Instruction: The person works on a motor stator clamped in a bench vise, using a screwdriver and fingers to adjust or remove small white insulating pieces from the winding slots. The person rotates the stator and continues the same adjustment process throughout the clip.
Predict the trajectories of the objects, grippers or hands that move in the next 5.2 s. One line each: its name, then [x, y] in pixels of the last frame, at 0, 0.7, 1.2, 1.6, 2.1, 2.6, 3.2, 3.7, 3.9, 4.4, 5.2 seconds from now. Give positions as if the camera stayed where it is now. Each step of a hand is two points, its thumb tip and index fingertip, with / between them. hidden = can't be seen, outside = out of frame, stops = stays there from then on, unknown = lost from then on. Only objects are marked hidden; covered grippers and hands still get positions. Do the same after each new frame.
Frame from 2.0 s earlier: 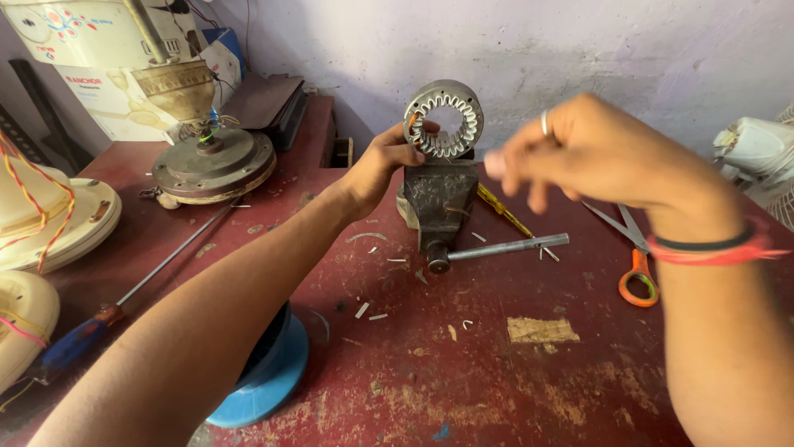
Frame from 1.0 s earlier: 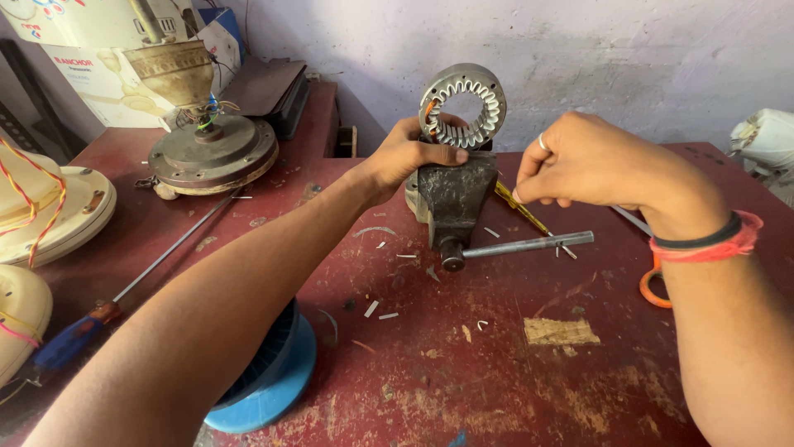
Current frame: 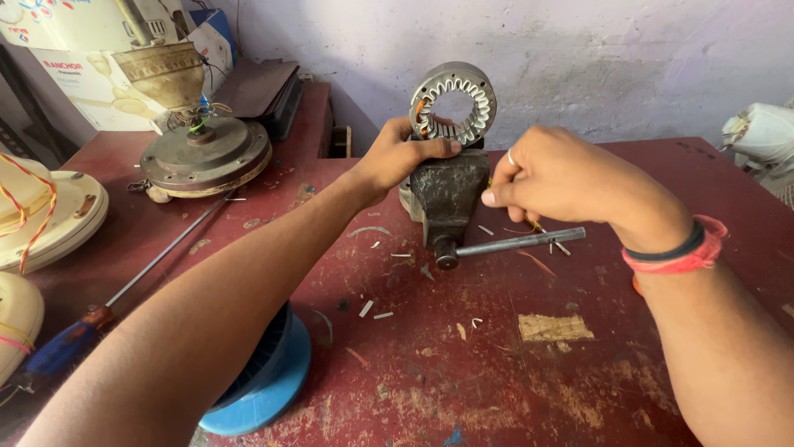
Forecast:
thin copper winding wire: [484, 192] [460, 179] [444, 170] [459, 161] [442, 237] [453, 201] [466, 161] [463, 153] [465, 154] [469, 196] [475, 124]
left hand: [455, 148]/[456, 138] [453, 149]/[455, 137] [445, 150]/[445, 109] [450, 152]/[450, 116] [451, 149]/[449, 113] [452, 151]/[448, 115] [457, 147]/[448, 105] [448, 155]/[450, 97] [451, 150]/[451, 103] [466, 154]/[450, 107] [453, 130]/[453, 114]
right hand: [483, 197]/[502, 209] [462, 420]/[508, 375] [458, 194]/[433, 160] [459, 170]/[462, 163] [455, 288]/[450, 293] outside [462, 172]/[494, 175] [468, 151]/[472, 146] [474, 153]/[480, 149] [478, 207]/[490, 211] [481, 119]/[481, 117]

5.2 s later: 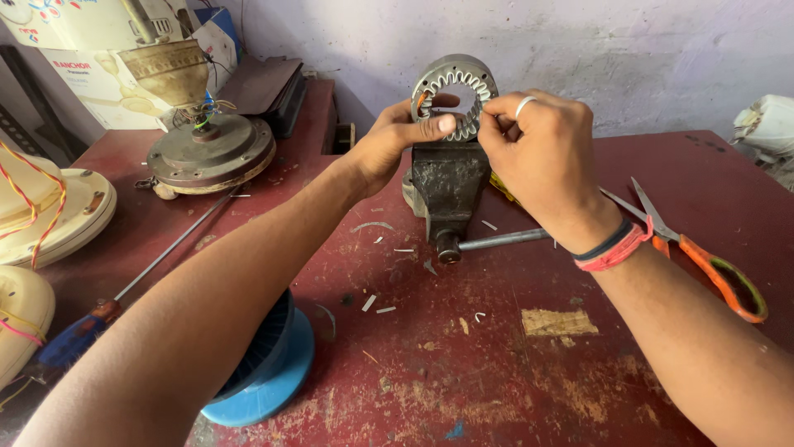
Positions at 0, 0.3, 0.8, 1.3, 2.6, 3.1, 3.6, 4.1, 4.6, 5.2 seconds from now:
thin copper winding wire: [476, 118] [467, 116] [465, 135] [468, 150] [464, 136] [470, 155] [469, 147] stops
left hand: [454, 124]/[456, 108] [457, 135]/[455, 114] [453, 147]/[455, 116] [451, 143]/[447, 119] [450, 143]/[454, 112] [452, 144]/[455, 116] [449, 144]/[457, 122] [442, 144]/[458, 120] [439, 137]/[455, 116] [461, 146]/[460, 114]
right hand: [482, 112]/[483, 110] [472, 117]/[478, 108] [475, 137]/[466, 124] [479, 155]/[475, 142] [470, 143]/[464, 116] [481, 160]/[487, 162] [478, 154]/[489, 156] [477, 154]/[488, 155] [477, 147]/[489, 152] [474, 147]/[486, 151]

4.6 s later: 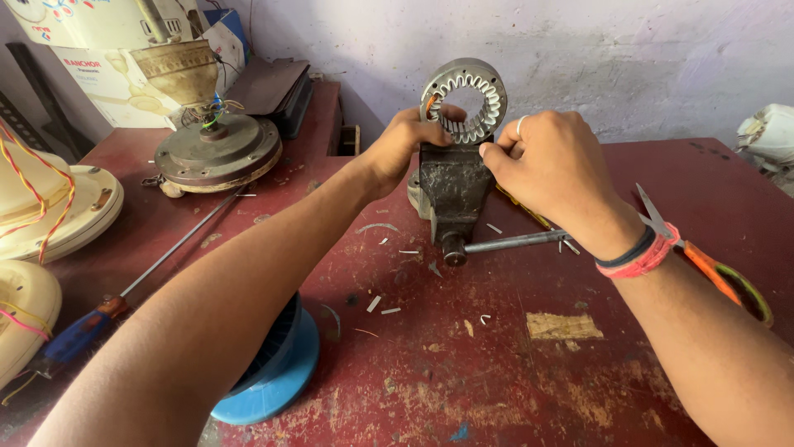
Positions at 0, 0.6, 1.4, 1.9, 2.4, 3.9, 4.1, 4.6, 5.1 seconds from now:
thin copper winding wire: [476, 145] [477, 145] [474, 152] [478, 164] [485, 180] [472, 182] [468, 186] [473, 179] [470, 147]
left hand: [447, 139]/[463, 119] [469, 148]/[468, 117] [467, 146]/[466, 118] [460, 146]/[464, 124] [462, 147]/[465, 123] [463, 148]/[463, 107] [470, 146]/[465, 113] [462, 146]/[466, 123] [447, 134]/[463, 130]
right hand: [486, 150]/[497, 155] [483, 149]/[494, 154] [482, 153]/[492, 164] [489, 172]/[505, 177] [497, 185]/[522, 202] [486, 189]/[464, 175] [477, 191]/[475, 187] [478, 184]/[477, 178] [488, 168]/[472, 148]

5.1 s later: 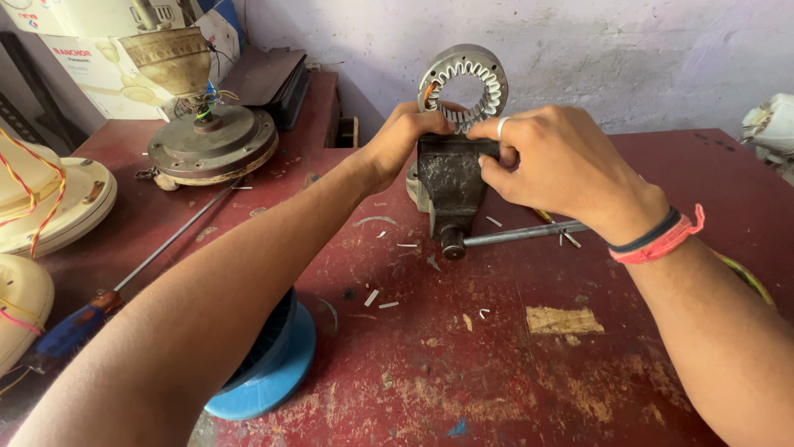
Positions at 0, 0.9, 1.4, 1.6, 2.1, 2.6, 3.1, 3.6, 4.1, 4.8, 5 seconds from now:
thin copper winding wire: [469, 138] [515, 201] [536, 215] [521, 206] [479, 129] [467, 131] [469, 133] [481, 166] [493, 180] stops
left hand: [445, 125]/[463, 120] [472, 135]/[467, 116] [472, 137]/[466, 112] [470, 139]/[464, 116] [460, 134]/[463, 120] [449, 135]/[454, 93] [453, 135]/[457, 110] [460, 135]/[461, 119] stops
right hand: [488, 159]/[472, 139] [519, 190]/[497, 183] [543, 206]/[525, 208] [525, 204]/[513, 201] [489, 114]/[507, 58] [479, 130]/[491, 76] [479, 136]/[486, 83] [491, 169]/[516, 160] [490, 176]/[505, 191] [499, 172]/[518, 193] [500, 175]/[520, 194]

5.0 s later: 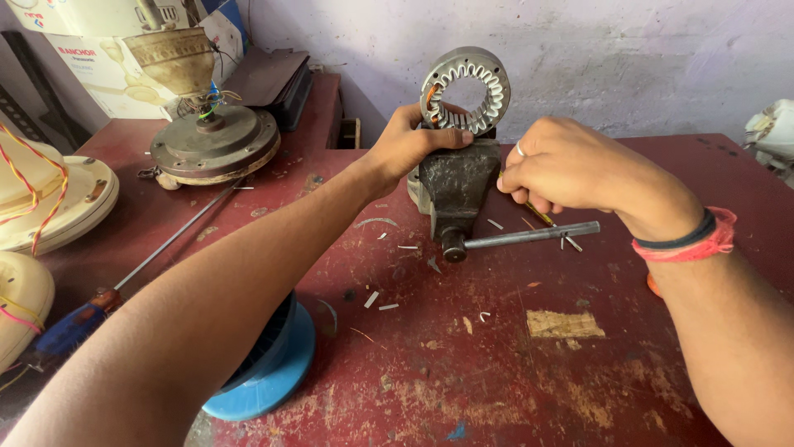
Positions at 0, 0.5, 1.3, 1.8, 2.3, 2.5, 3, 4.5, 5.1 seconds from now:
thin copper winding wire: [500, 184] [493, 167] [500, 186] [493, 163] [471, 134] [475, 139] [478, 182] [484, 170] [483, 129]
left hand: [468, 138]/[466, 123] [468, 141]/[462, 115] [462, 134]/[469, 122] [453, 133]/[457, 87] [462, 139]/[463, 109] [462, 139]/[462, 109] [471, 130]/[467, 106] [475, 138]/[460, 99] [475, 131]/[463, 105]
right hand: [501, 179]/[521, 198] [493, 164]/[516, 191] [501, 183]/[533, 207] [500, 167]/[524, 171] [478, 133]/[490, 69] [480, 139]/[487, 72] [466, 192]/[508, 202] [489, 177]/[493, 183] [490, 127]/[495, 137]

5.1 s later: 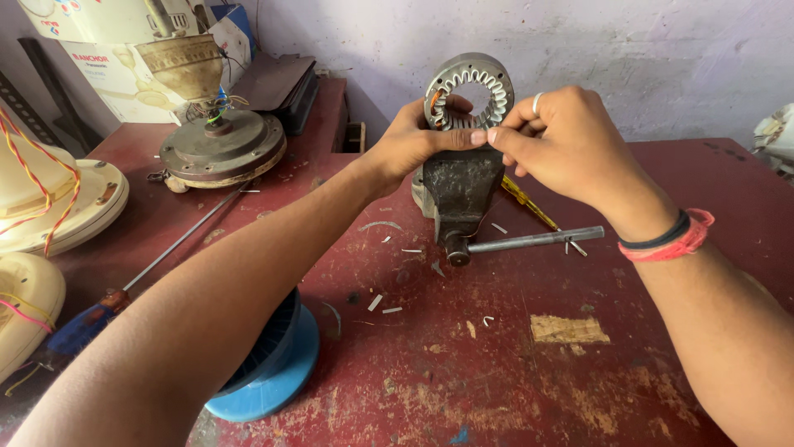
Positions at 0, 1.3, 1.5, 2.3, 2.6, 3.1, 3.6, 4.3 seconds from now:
thin copper winding wire: [488, 135] [477, 125] [479, 127] [497, 161] [494, 188] [490, 209] [494, 211] [497, 200]
left hand: [479, 138]/[467, 112] [449, 124]/[471, 112] [451, 132]/[471, 114] [468, 144]/[473, 121] [467, 144]/[473, 121] [467, 143]/[472, 120] [472, 141]/[470, 120] [474, 142]/[465, 100]
right hand: [494, 134]/[500, 144] [482, 129]/[482, 119] [484, 130]/[485, 117] [509, 168]/[514, 164] [514, 198]/[490, 185] [499, 212]/[496, 207] [499, 219]/[500, 207] [508, 212]/[482, 191]

